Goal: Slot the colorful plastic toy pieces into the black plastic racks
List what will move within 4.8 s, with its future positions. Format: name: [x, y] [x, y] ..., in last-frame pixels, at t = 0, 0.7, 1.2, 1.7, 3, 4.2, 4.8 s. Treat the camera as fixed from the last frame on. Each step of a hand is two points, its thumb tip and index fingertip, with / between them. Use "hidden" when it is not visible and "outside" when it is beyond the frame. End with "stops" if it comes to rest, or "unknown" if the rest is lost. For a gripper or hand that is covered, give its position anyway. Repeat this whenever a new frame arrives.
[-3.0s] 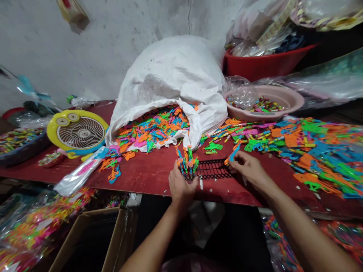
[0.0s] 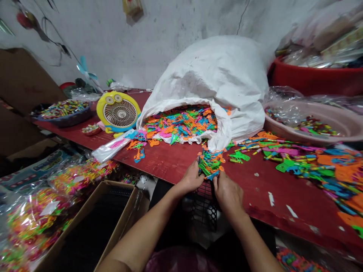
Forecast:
black plastic rack with toy pieces: [208, 189] [208, 191] [210, 191] [209, 191] [222, 176] [224, 170] [223, 168]
left hand: [208, 174]/[207, 160] [225, 170]/[218, 169] [222, 166]/[217, 168] [222, 165]/[218, 167] [214, 173]/[206, 160] [209, 175]/[205, 172] [209, 177]/[208, 174]
right hand: [216, 177]/[218, 179] [223, 182]/[221, 180] [216, 175]/[216, 177] [216, 173]/[215, 174] [227, 157]/[219, 155] unknown

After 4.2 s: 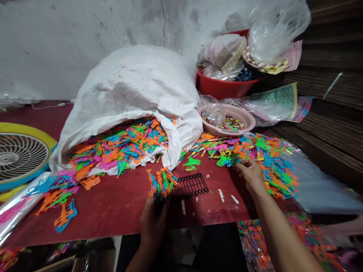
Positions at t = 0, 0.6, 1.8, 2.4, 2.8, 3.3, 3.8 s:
orange toy gun piece: hidden [201, 183] [178, 184] hidden hidden hidden hidden
left hand: [167, 202]/[163, 198] [167, 203]/[166, 199] [150, 208]/[150, 199] [178, 186]/[173, 194] [177, 187]/[182, 180] [175, 192]/[178, 191] [175, 192]/[178, 190]

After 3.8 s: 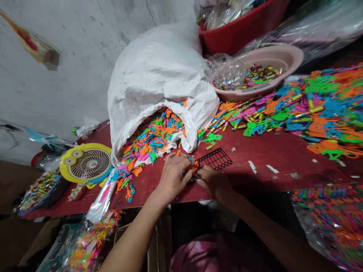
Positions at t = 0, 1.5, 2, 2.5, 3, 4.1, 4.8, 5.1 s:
black plastic rack with toy pieces: [204, 163] [202, 164] [197, 166] [202, 162] [191, 158] [201, 169] [205, 169] [206, 169]
left hand: [192, 169]/[194, 168] [192, 173]/[189, 164] [187, 182]/[177, 174] [192, 176]/[184, 166] [188, 166]/[177, 154] [198, 181]/[180, 162] [198, 182]/[182, 163] [196, 181]/[189, 168]
right hand: [200, 180]/[199, 179] [200, 180]/[196, 180] [196, 179]/[192, 162] [200, 172]/[199, 154] [189, 159]/[196, 146] [198, 172]/[202, 162] [197, 175]/[205, 180] [201, 179]/[204, 179]

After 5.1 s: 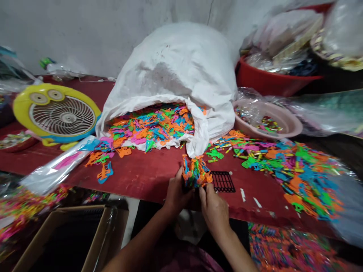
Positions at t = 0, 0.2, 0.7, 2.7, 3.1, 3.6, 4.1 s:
black plastic rack with toy pieces: [209, 181] [205, 181] [200, 184] [183, 182] [184, 182] [184, 184] [184, 185]
blue and green toy piece: hidden hidden hidden [214, 185] [203, 187] [199, 186] [195, 178]
left hand: [195, 188]/[191, 173] [191, 185]/[191, 181] [184, 181]/[180, 164] [188, 173]/[189, 166] [184, 173]/[188, 162] stops
right hand: [203, 189]/[202, 189] [219, 188]/[215, 182] [248, 159]/[245, 158] [203, 187]/[201, 188] [196, 189]/[194, 186] [193, 188]/[191, 184] [192, 183]/[195, 189]

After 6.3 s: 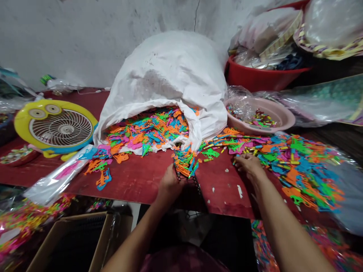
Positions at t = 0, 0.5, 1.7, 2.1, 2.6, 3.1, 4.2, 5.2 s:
black plastic rack with toy pieces: [188, 180] [190, 181] [209, 183] [209, 183] [213, 184] [215, 182] [223, 179] [195, 198]
pink and green toy piece: hidden [240, 162] [225, 190] [218, 190] [217, 193] hidden [216, 181] hidden
left hand: [183, 177]/[177, 165] [185, 174]/[179, 160] [198, 194]/[188, 181] [199, 193]/[189, 180] [215, 200]/[216, 186] [212, 182]/[213, 181] [223, 189]/[221, 179] [190, 195]/[189, 190]
right hand: [234, 156]/[238, 159] [235, 163]/[236, 163] [210, 192]/[212, 205] [208, 194]/[205, 199] [207, 197]/[203, 198] [204, 192]/[200, 191] [221, 184]/[213, 176] [194, 184]/[184, 176]

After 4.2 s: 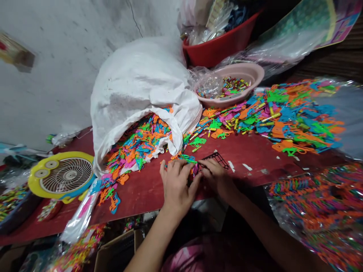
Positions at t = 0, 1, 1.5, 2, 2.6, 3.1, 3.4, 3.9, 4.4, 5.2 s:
black plastic rack with toy pieces: [202, 164] [184, 191] [179, 194] [175, 194] [174, 192] [175, 191] [175, 190] [171, 191] [171, 189] hidden
orange toy gun piece: hidden [219, 134] [219, 134] [219, 134] [219, 134] [216, 134] [214, 137] [210, 159] [201, 147] [190, 174]
left hand: [198, 174]/[195, 166] [175, 191]/[175, 187] [169, 190]/[166, 189] [166, 190]/[162, 190] [164, 193]/[155, 183] unknown
right hand: [204, 168]/[196, 164] [182, 178]/[171, 175] [172, 181]/[162, 174] [169, 182]/[162, 177] [175, 177]/[167, 172] [221, 129]/[221, 130] [219, 134]/[218, 134] [214, 154]/[206, 151] [210, 144]/[204, 144] [203, 170]/[198, 169]

